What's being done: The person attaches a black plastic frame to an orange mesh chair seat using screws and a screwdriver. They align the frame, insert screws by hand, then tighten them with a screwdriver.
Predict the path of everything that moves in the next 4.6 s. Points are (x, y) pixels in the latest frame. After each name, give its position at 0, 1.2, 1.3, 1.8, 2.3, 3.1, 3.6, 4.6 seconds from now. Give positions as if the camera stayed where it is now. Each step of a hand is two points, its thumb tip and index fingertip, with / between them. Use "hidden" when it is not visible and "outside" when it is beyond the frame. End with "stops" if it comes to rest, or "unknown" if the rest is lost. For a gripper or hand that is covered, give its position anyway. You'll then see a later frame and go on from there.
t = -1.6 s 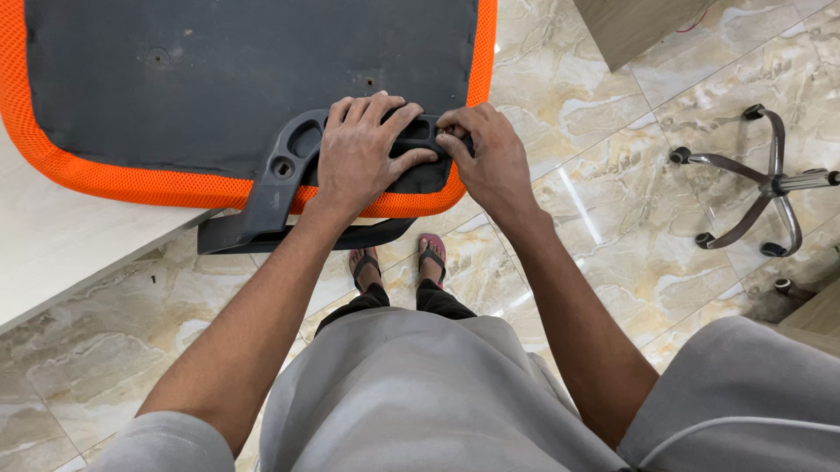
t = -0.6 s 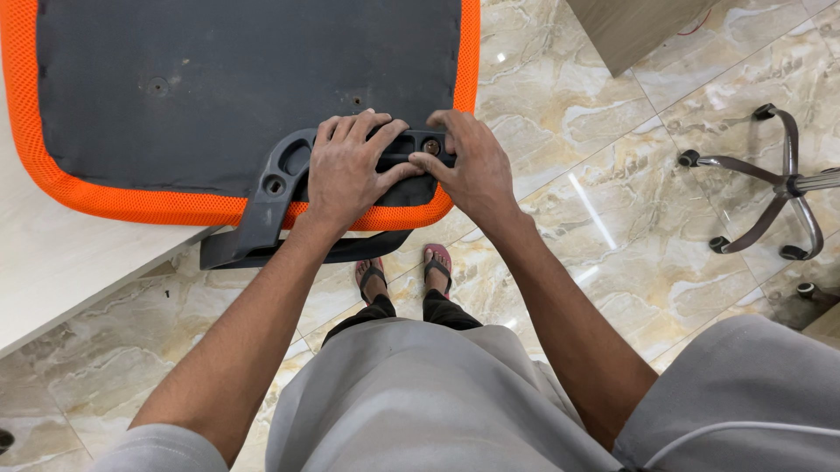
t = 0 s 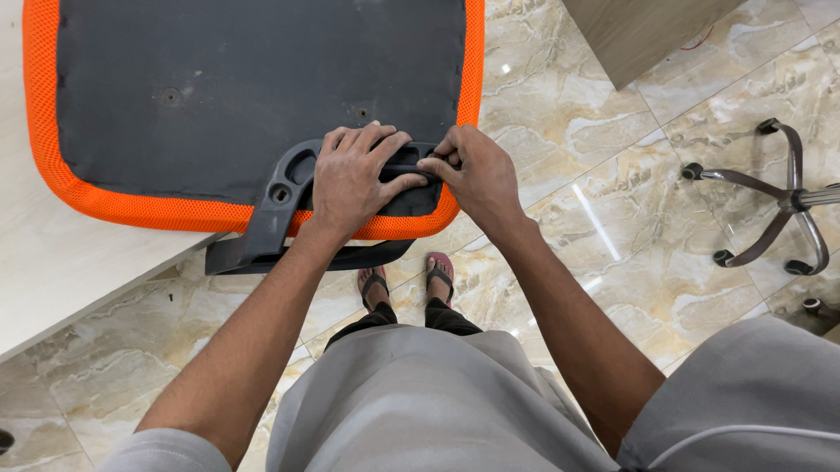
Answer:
right hand: (426, 170)/(447, 161) (428, 174)/(434, 145) (431, 171)/(435, 158) (427, 173)/(448, 163) (430, 177)/(438, 153) (434, 173)/(436, 158) (435, 169)/(450, 158) (437, 169)/(439, 155)

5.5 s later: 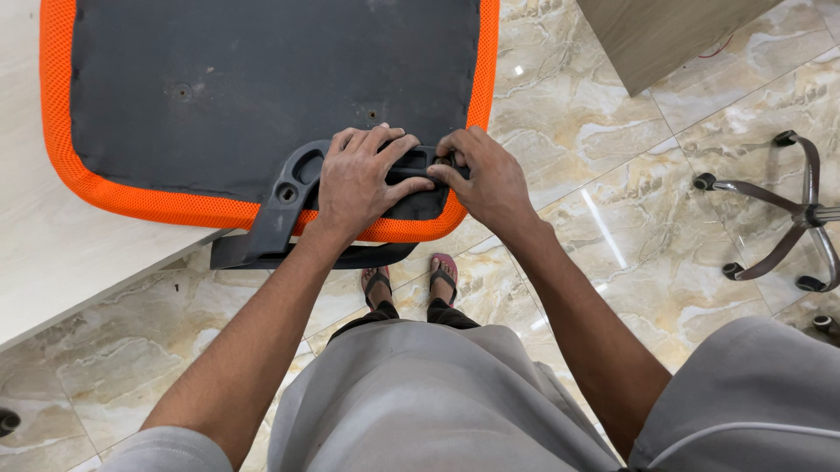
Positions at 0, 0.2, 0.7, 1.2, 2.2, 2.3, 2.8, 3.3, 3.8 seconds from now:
orange mesh chair seat with black underside: (270, 98) (270, 98) (270, 98) (270, 98) (256, 110) (249, 109) (259, 108) (259, 105) (244, 110)
black plastic armrest frame: (310, 164) (309, 164) (310, 166) (321, 161) (315, 158) (314, 156) (322, 150) stops
metal screw with washer: (442, 160) (440, 162) (442, 162) (435, 160) (420, 155) stops
left hand: (431, 189)/(410, 142) (430, 191)/(409, 144) (432, 191)/(411, 144) (315, 186)/(303, 166) (207, 188)/(203, 197) (207, 192)/(207, 195) (217, 190)/(217, 202) (225, 187)/(226, 210) (221, 190)/(222, 204)
right hand: (434, 173)/(448, 159) (439, 171)/(451, 164) (436, 174)/(448, 159) (359, 190)/(373, 131) (347, 162)/(360, 126) (351, 158)/(360, 120) (357, 155)/(367, 116) stops

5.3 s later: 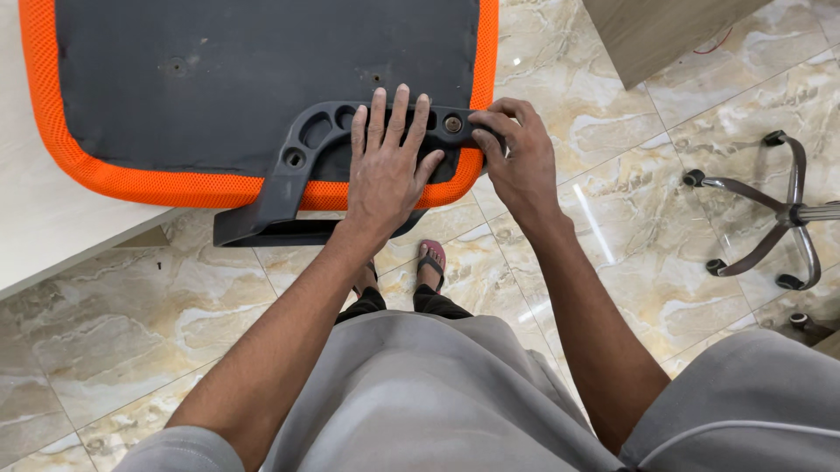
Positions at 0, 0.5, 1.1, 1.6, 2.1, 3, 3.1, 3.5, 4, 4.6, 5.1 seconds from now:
black plastic armrest frame: (319, 130) (325, 131) (334, 136) (353, 136) (422, 111) (422, 111) (422, 111) hidden hidden hidden hidden
metal screw with washer: (451, 125) (457, 125) (476, 134) (476, 134) (476, 134) hidden hidden hidden hidden hidden hidden
left hand: (441, 156)/(423, 100) (443, 161)/(430, 106) (447, 158)/(434, 104) (428, 148)/(431, 117) (251, 177)/(241, 173) outside outside outside outside outside outside
right hand: (476, 136)/(473, 118) (461, 132)/(464, 122) (459, 148)/(474, 109) (444, 137)/(446, 114) (272, 160)/(258, 145) (108, 471)/outside outside outside outside outside outside

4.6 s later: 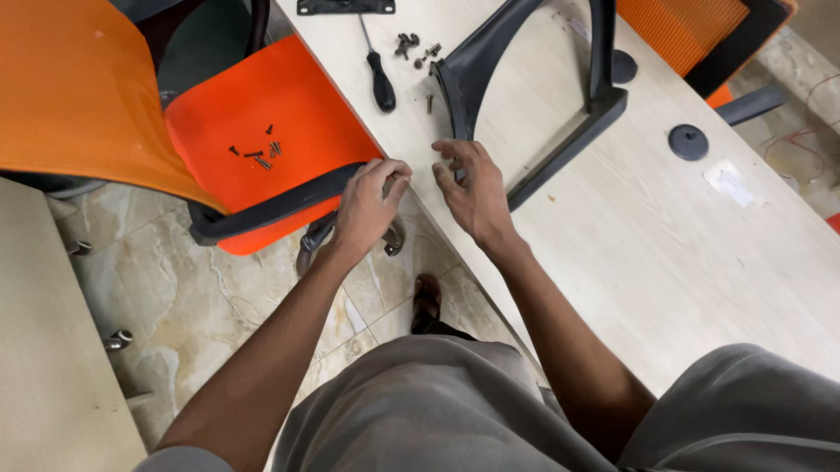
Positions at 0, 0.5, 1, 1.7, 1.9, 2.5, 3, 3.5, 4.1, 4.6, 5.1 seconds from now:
short black screw: (432, 66) (432, 66) (440, 115) (443, 98) (454, 91) (425, 117) (429, 133) (433, 137) (429, 139) stops
left hand: (406, 181)/(405, 172) (431, 185)/(428, 153) (437, 188)/(429, 156) (438, 189)/(435, 163) (436, 180)/(432, 161) (416, 115)/(429, 120) (423, 125)/(431, 123) (426, 135)/(430, 133) (421, 134)/(428, 134) (425, 141)/(434, 138) (427, 140)/(432, 142)
right hand: (437, 167)/(437, 147) (467, 114)/(465, 104) (441, 110)/(446, 99) (448, 94)/(456, 93) (461, 87)/(458, 94) (429, 121)/(424, 112) (432, 138)/(432, 122) (436, 147)/(436, 136) (433, 151)/(434, 138) (434, 155)/(431, 139) (435, 157)/(430, 145)

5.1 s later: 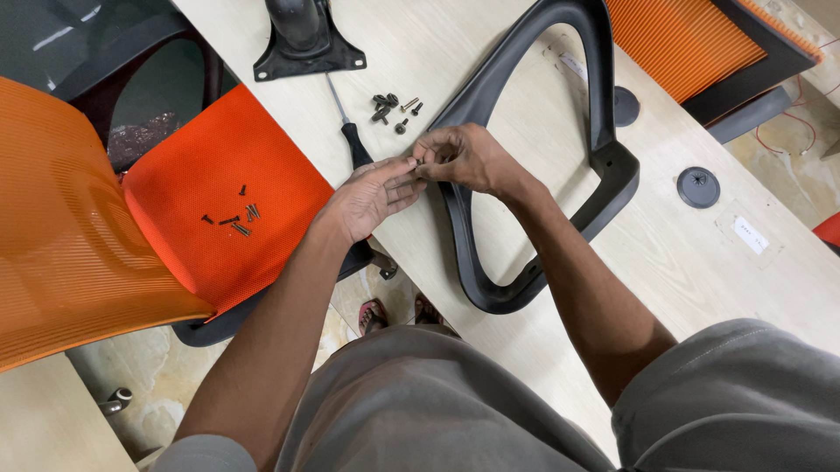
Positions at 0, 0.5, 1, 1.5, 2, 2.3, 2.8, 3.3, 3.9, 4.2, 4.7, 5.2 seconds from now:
short black screw: (416, 164) (417, 166) (412, 169) (413, 176) (434, 151) (458, 95) (412, 105) (363, 117) stops
long metal screw: (435, 179) (435, 179) (435, 179) (435, 179) (435, 179) (435, 179) (435, 179) (416, 179) (394, 179) (382, 179) (380, 198) (395, 199)
small metal washer: hidden (412, 165) (410, 167) (409, 175) (412, 175) (415, 175) (415, 181) (393, 184) (391, 191) (388, 186) (376, 175) (376, 169)
left hand: (412, 161)/(417, 162) (411, 164)/(415, 166) (407, 159)/(415, 166) (406, 167)/(411, 170) (405, 168)/(409, 172) (410, 169)/(414, 174) (414, 180)/(419, 177) (391, 186)/(395, 185) (386, 193)/(390, 190) (383, 189)/(387, 183) (376, 177)/(376, 170) (364, 180)/(366, 174)
right hand: (422, 175)/(416, 165) (422, 181)/(426, 171) (418, 182)/(421, 172) (425, 184)/(419, 177) (446, 156)/(441, 150) (468, 100)/(469, 93) (456, 104)/(453, 96) (415, 168)/(412, 165) (413, 192)/(406, 174) (400, 176)/(397, 160) (393, 175)/(392, 167) (383, 174)/(385, 166)

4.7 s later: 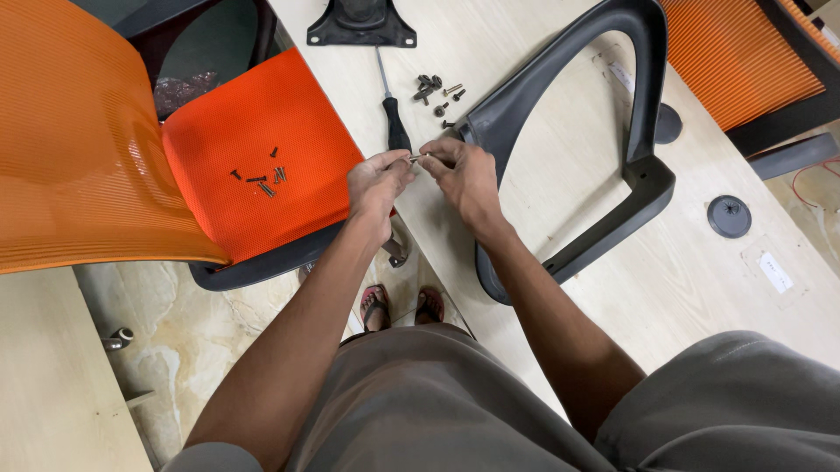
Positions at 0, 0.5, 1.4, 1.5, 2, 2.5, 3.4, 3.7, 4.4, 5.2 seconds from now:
long metal screw: (416, 157) (430, 165) (396, 121) (399, 118) (411, 123) (412, 123) (404, 127) (402, 135) (359, 131) (366, 170)
black-handled screwdriver: (391, 108) (391, 108) (336, 66) (338, 66) (344, 58) stops
left hand: (408, 161)/(409, 155) (395, 163)/(398, 158) (379, 162)/(377, 136) (380, 161)/(381, 135) (383, 164)/(387, 141) (385, 165)/(390, 145) (387, 181)/(387, 161) (394, 176)/(397, 156) (392, 171)/(389, 163) (418, 177)/(425, 175)
right hand: (424, 162)/(426, 155) (415, 159)/(419, 153) (399, 153)/(402, 150) (401, 152)/(403, 150) (408, 153)/(411, 152) (411, 152)/(412, 151) (407, 152)/(409, 149) (410, 156)/(411, 151) (405, 149)/(407, 147) (429, 187)/(433, 189)

